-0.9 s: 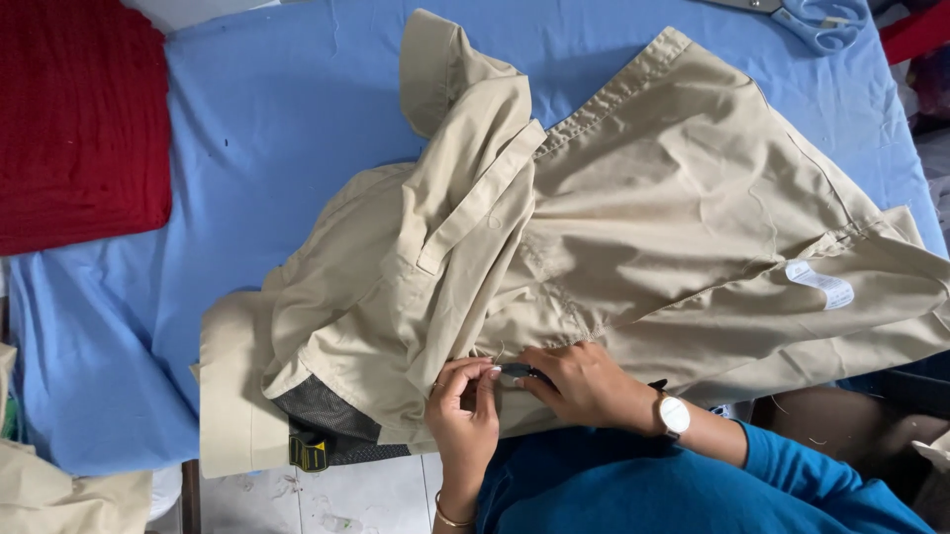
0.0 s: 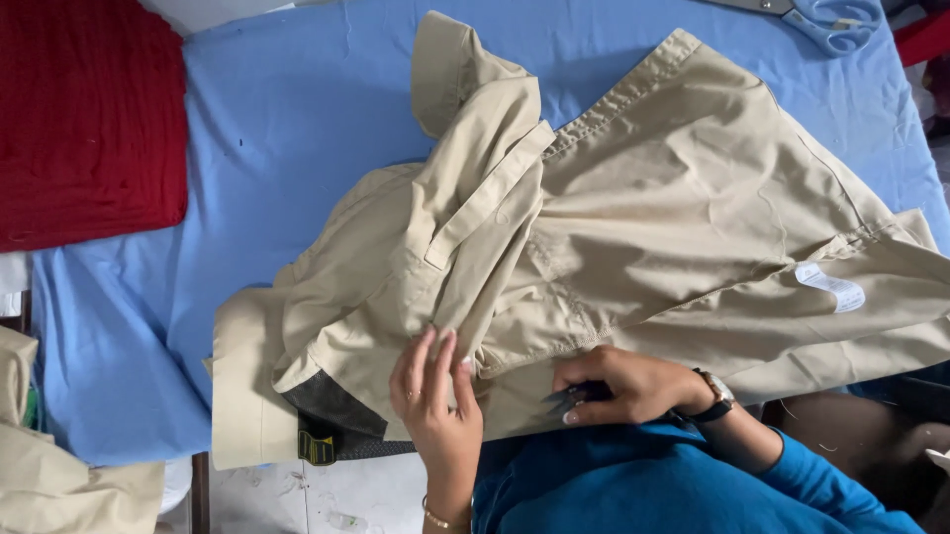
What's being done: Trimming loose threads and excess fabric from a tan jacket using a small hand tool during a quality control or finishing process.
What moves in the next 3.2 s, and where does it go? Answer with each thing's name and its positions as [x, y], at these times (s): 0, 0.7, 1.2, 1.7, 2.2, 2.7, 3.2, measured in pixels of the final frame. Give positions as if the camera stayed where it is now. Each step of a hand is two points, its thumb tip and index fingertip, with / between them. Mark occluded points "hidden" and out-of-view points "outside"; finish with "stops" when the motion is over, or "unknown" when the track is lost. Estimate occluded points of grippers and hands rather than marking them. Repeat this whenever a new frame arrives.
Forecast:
small black thread snips: [582, 393] [625, 322] [624, 323] [623, 322] [621, 322] [624, 326] [561, 352]
left hand: [465, 362]/[457, 340] [443, 362]/[439, 358] [527, 415]/[523, 406] [488, 468]/[493, 478] [536, 376]/[532, 363] [519, 352]/[533, 355] [521, 352]/[528, 357]
right hand: [568, 418]/[570, 408] [604, 336]/[616, 334] [604, 336]/[616, 332] [603, 336]/[616, 333] [601, 336]/[613, 334] [600, 338]/[617, 336] [561, 366]/[573, 353]

